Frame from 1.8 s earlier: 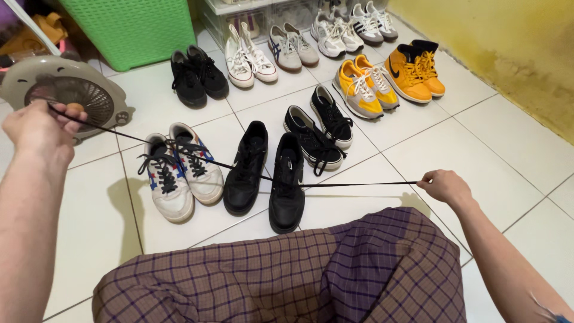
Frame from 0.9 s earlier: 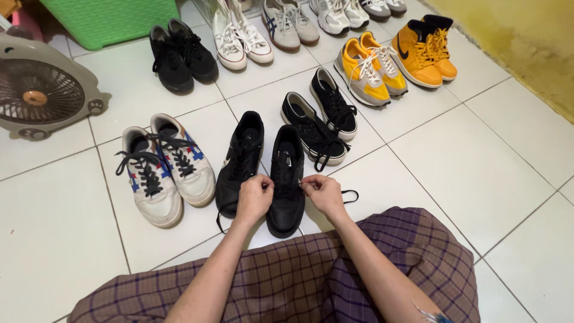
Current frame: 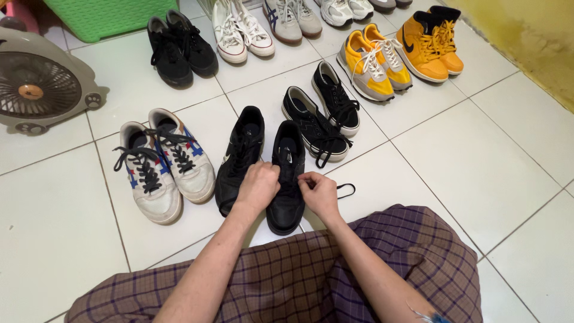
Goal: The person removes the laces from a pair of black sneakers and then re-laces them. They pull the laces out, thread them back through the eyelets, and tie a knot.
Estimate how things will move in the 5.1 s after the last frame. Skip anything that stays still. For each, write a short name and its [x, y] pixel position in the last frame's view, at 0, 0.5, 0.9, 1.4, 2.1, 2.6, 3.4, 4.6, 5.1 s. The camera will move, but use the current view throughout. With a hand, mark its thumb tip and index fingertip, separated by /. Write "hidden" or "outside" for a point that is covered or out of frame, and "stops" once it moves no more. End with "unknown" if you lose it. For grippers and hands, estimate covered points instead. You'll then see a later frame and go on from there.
black leather sneaker: [286, 179] [285, 177] [284, 179] [286, 178] [285, 174] [293, 195] [293, 195] [288, 178] [289, 179]
black shoelace: [288, 183] [285, 179] [284, 180] [284, 179] [321, 104] [323, 77] [312, 234] [289, 180] [289, 180]
left hand: [273, 180]/[274, 178] [276, 179]/[277, 174] [276, 178]/[275, 172] [276, 178]/[272, 175] [292, 221]/[279, 210] [283, 167]/[278, 178] [246, 159]/[258, 160] [275, 172]/[275, 168] [276, 175]/[275, 170]
right hand: [301, 181]/[300, 177] [294, 181]/[289, 169] [294, 175]/[290, 176] [288, 173]/[287, 172] [357, 19]/[357, 20] outside [529, 207]/[506, 207] [304, 176]/[304, 166] [300, 179]/[293, 165]

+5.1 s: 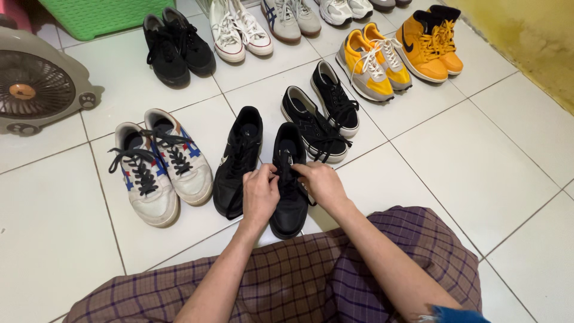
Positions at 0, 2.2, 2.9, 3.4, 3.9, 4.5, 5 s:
black shoelace: [289, 182] hidden [316, 176] [302, 196] [294, 183] [289, 174] [288, 172]
left hand: [276, 177]/[275, 172] [297, 221]/[283, 208] [328, 115]/[338, 139] [228, 171]/[241, 181] [262, 168]/[266, 169] [275, 164]/[272, 158] [278, 162]/[271, 159]

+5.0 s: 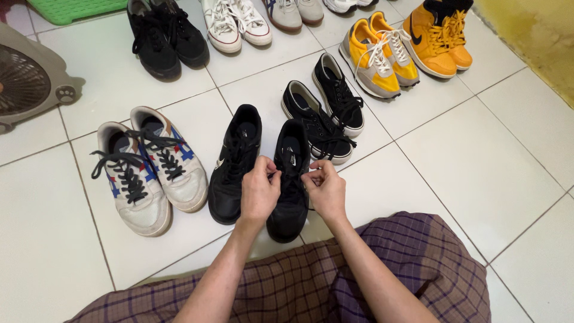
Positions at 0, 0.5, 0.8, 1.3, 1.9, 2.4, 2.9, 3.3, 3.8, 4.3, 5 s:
black shoelace: [290, 181] [292, 181] [290, 181] [290, 179] [292, 177] [291, 179] [308, 96] [313, 106] [316, 198] [301, 195] [295, 176]
left hand: [279, 171]/[272, 168] [281, 173]/[279, 172] [278, 173]/[279, 167] [282, 174]/[278, 172] [282, 175]/[280, 173] [303, 225]/[284, 207] [305, 228]/[285, 208] [289, 182]/[281, 185] [315, 136]/[327, 136] [249, 184]/[252, 182] [277, 168]/[276, 165]
right hand: [304, 177]/[312, 168] [304, 178]/[307, 166] [299, 178]/[302, 160] [302, 180]/[299, 170] [301, 169]/[293, 161] [299, 169]/[298, 169] outside outside [355, 161]/[347, 149] [394, 186]/[399, 196] [313, 170]/[314, 169]

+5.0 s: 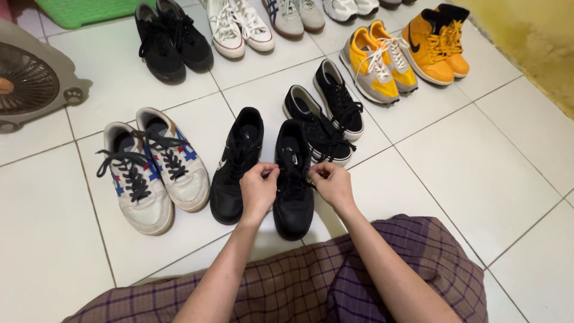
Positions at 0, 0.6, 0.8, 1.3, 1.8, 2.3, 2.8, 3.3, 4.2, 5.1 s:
black leather sneaker: [292, 180] [291, 181] [291, 181] [291, 180] [290, 181] [292, 183] [299, 192] [298, 194] [296, 199] [293, 209]
black shoelace: [293, 178] [292, 178] [292, 180] [291, 179] [292, 181] [295, 186] [298, 184] [299, 190] [300, 191] [316, 196]
left hand: [276, 169]/[275, 167] [275, 169]/[273, 163] [276, 179]/[275, 172] [276, 179]/[275, 177] [280, 182]/[281, 166] [293, 163]/[298, 158] [285, 164]/[286, 162] [293, 190]/[295, 184] [287, 198]/[290, 193] [284, 202]/[293, 191]
right hand: [311, 172]/[312, 171] [309, 172]/[309, 168] [309, 172]/[310, 169] [311, 172]/[311, 167] [303, 180]/[298, 174] [304, 185]/[302, 181] [308, 184]/[307, 183] [305, 186]/[305, 183] [313, 191]/[309, 180] [339, 176]/[343, 175]

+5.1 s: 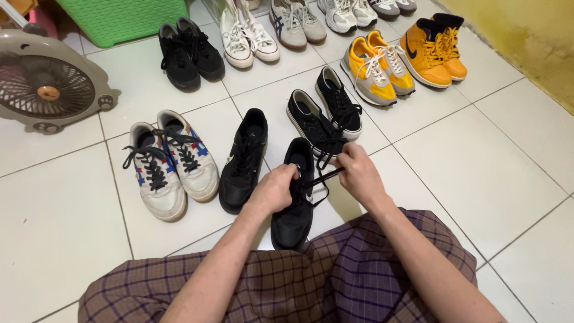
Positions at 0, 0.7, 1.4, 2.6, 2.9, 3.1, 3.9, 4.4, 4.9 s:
black leather sneaker: [294, 195] [289, 193] [289, 190] [301, 178] [302, 175] [302, 176] [297, 174] stops
black shoelace: [315, 181] [329, 176] [286, 177] [337, 143] [322, 158] [302, 167] [292, 174] stops
left hand: [285, 188]/[294, 177] [277, 180]/[286, 177] [263, 160]/[266, 157] [299, 169]/[293, 156] [300, 170]/[301, 149] [297, 171]/[298, 152] [290, 168]/[291, 153] [291, 168]/[293, 157] [292, 168]/[295, 157]
right hand: [336, 163]/[340, 162] [355, 170]/[358, 164] [307, 176]/[300, 172] [376, 91]/[367, 92] [356, 86]/[346, 93] [300, 145]/[294, 133] [303, 179]/[297, 171] [307, 169]/[294, 161] [302, 164]/[300, 162]

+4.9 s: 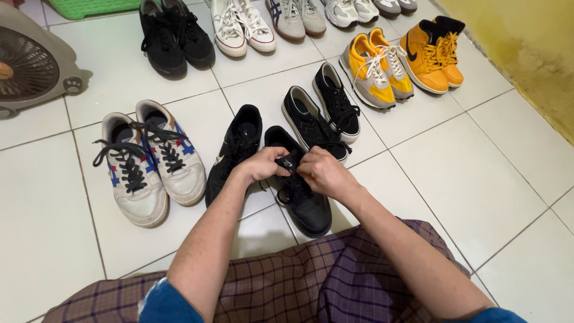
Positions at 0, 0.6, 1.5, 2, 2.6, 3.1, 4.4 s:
black leather sneaker: [297, 183] [300, 182] [299, 184] [304, 185] [313, 182] [351, 200] [351, 200]
black shoelace: [292, 182] [295, 182] [293, 180] [296, 178] [284, 180] [285, 160] [301, 177]
left hand: [288, 175]/[291, 163] [292, 173]/[293, 161] [296, 169]/[293, 160] [301, 162]/[294, 161] [303, 160]/[295, 155] [283, 136]/[273, 138] [253, 132]/[251, 143]
right hand: [302, 174]/[300, 172] [303, 175]/[300, 173] [304, 182]/[297, 173] [305, 182]/[303, 175] [190, 218]/[170, 203] [300, 215]/[293, 195] [313, 176]/[311, 169]

